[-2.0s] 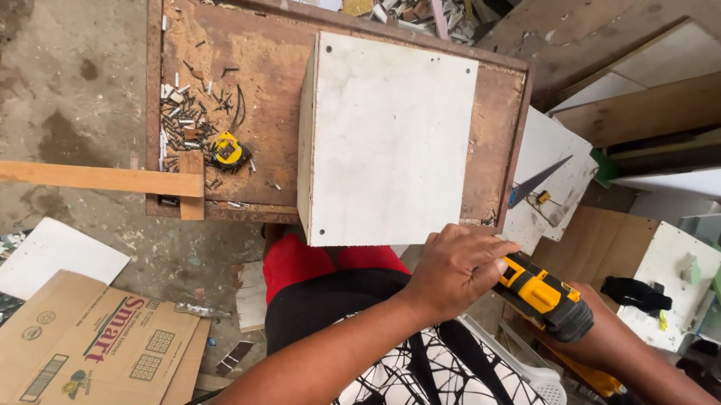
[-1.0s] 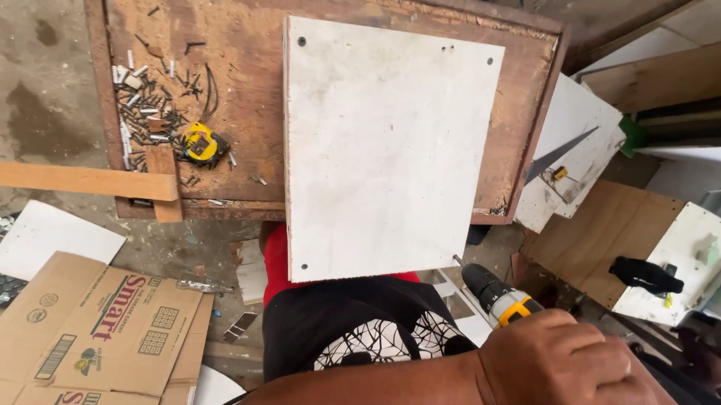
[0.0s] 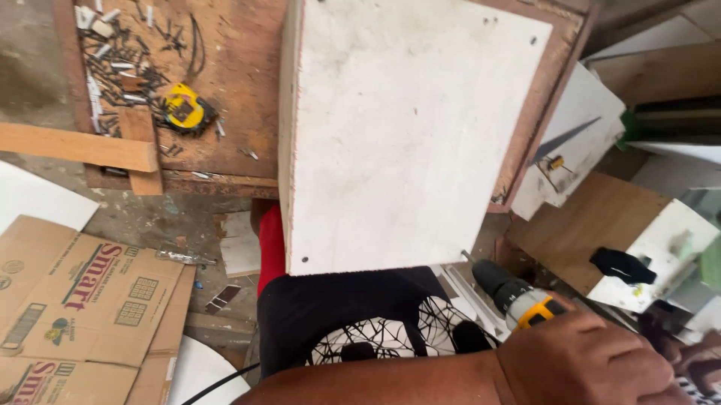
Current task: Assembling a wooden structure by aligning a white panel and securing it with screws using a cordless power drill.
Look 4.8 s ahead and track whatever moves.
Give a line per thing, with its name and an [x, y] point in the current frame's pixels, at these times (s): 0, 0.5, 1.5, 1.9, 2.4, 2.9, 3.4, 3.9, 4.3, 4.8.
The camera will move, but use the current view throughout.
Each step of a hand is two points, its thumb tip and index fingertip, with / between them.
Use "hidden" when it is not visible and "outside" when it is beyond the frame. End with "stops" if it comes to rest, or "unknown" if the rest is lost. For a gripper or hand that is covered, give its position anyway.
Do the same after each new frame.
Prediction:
yellow and black cordless drill: [534, 309] [524, 309] [523, 343] [483, 328] [484, 329] [517, 384] outside [577, 390] [550, 371] [550, 367]
left hand: [670, 389]/[672, 388] outside [453, 269]/[490, 259] [485, 286]/[493, 287] [443, 239]/[453, 245] [449, 281]/[481, 256] [482, 303]/[524, 280] [428, 269]/[460, 242] stops
right hand: [671, 327]/[648, 316] [641, 345]/[611, 328] [493, 363]/[502, 341] [464, 350]/[473, 332] [467, 348]/[477, 331] [485, 402]/[486, 365] [564, 401]/[547, 403] [534, 402]/outside [505, 393]/[519, 366] [533, 394]/[539, 319]

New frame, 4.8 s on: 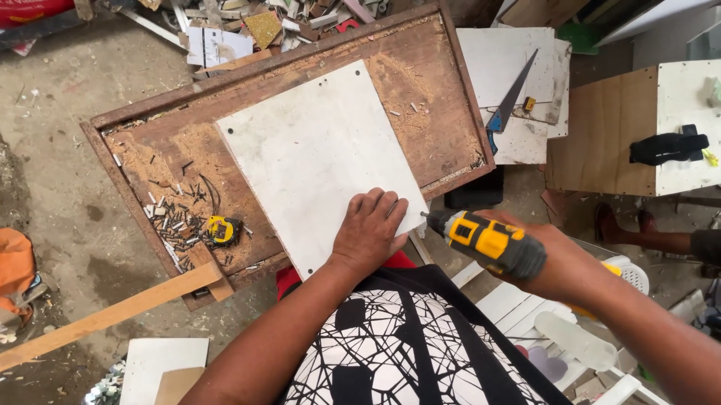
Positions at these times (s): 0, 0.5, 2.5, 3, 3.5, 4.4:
yellow and black cordless drill: [492, 242] [492, 218] hidden hidden [491, 308] [525, 253]
left hand: [401, 232]/[402, 203] [405, 234]/[400, 203] [192, 196]/[193, 200] [188, 196]/[181, 202] [186, 212]/[184, 215] [334, 199]/[328, 187]
right hand: [487, 264]/[471, 217] [483, 249]/[472, 197] unknown

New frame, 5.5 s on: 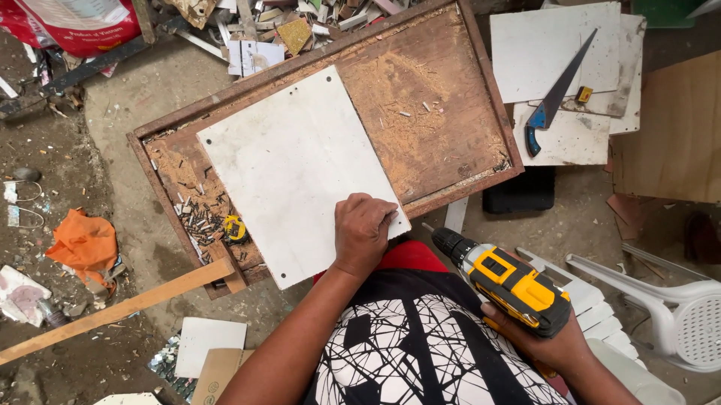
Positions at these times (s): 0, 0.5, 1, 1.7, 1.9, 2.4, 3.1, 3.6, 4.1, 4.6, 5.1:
yellow and black cordless drill: [514, 288] [509, 285] [500, 276] [490, 274] [489, 274] [483, 268] [456, 218] [440, 211] [437, 212] [448, 206] [440, 212]
left hand: [390, 209]/[393, 214] [391, 208]/[392, 214] [392, 214]/[394, 199] [391, 215]/[395, 196] [390, 215]/[395, 195] [393, 215]/[398, 197] [395, 216]/[398, 212] stops
right hand: [487, 314]/[492, 274] [482, 309]/[484, 271] [472, 300]/[471, 258] [463, 300]/[464, 251] [462, 298]/[463, 249] [460, 300]/[459, 253] [458, 262]/[455, 242] [451, 242]/[459, 224] [449, 245]/[452, 228] [438, 251]/[448, 213] [442, 263]/[442, 216]

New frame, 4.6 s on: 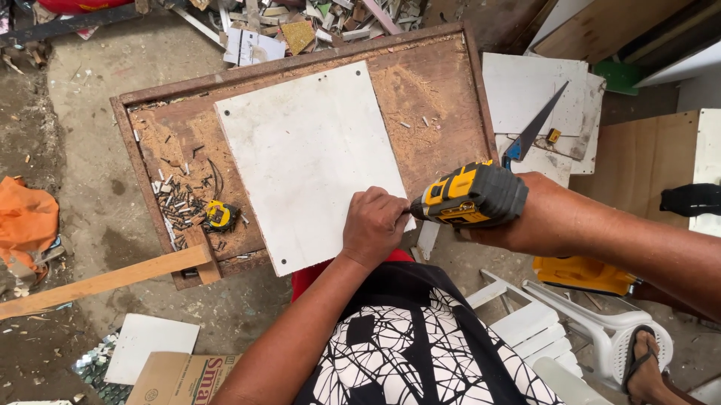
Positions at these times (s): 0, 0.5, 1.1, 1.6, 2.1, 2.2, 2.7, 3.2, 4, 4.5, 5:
yellow and black cordless drill: [471, 198] [462, 203] [480, 185] [466, 203] [464, 202] [459, 205] [462, 203] [466, 204] [464, 203] [462, 199] [463, 196]
left hand: [405, 213]/[405, 208] [400, 214]/[404, 210] [519, 226]/[501, 163] [512, 218]/[483, 191] [509, 223]/[480, 194] [505, 222]/[476, 194] [506, 222]/[477, 197] [512, 222]/[483, 196] [508, 221]/[479, 196] [509, 214]/[479, 191] [511, 211]/[481, 188]
right hand: [460, 239]/[468, 206] [462, 251]/[462, 209] [461, 247]/[456, 218] [445, 250]/[441, 220] [444, 250]/[440, 222] [441, 248]/[436, 220] [443, 251]/[436, 223] [443, 249]/[437, 224] [443, 247]/[436, 223] [445, 244]/[438, 221] [446, 241]/[439, 219]

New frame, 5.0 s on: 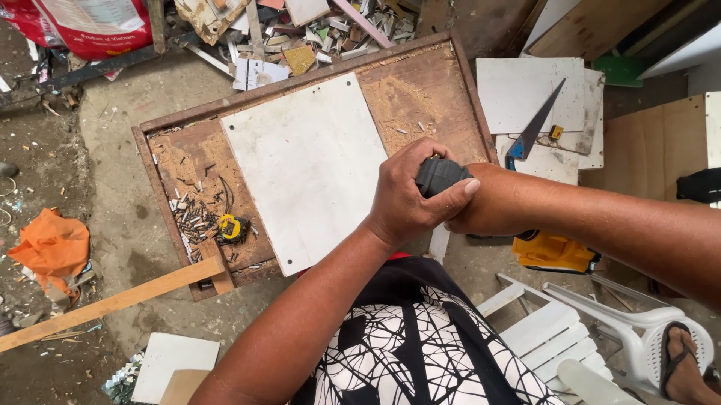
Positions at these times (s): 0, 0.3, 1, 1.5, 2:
right hand: [434, 226]/[427, 207] [435, 224]/[428, 206] [437, 225]/[430, 208] [444, 228]/[438, 210] [456, 218]/[442, 204]

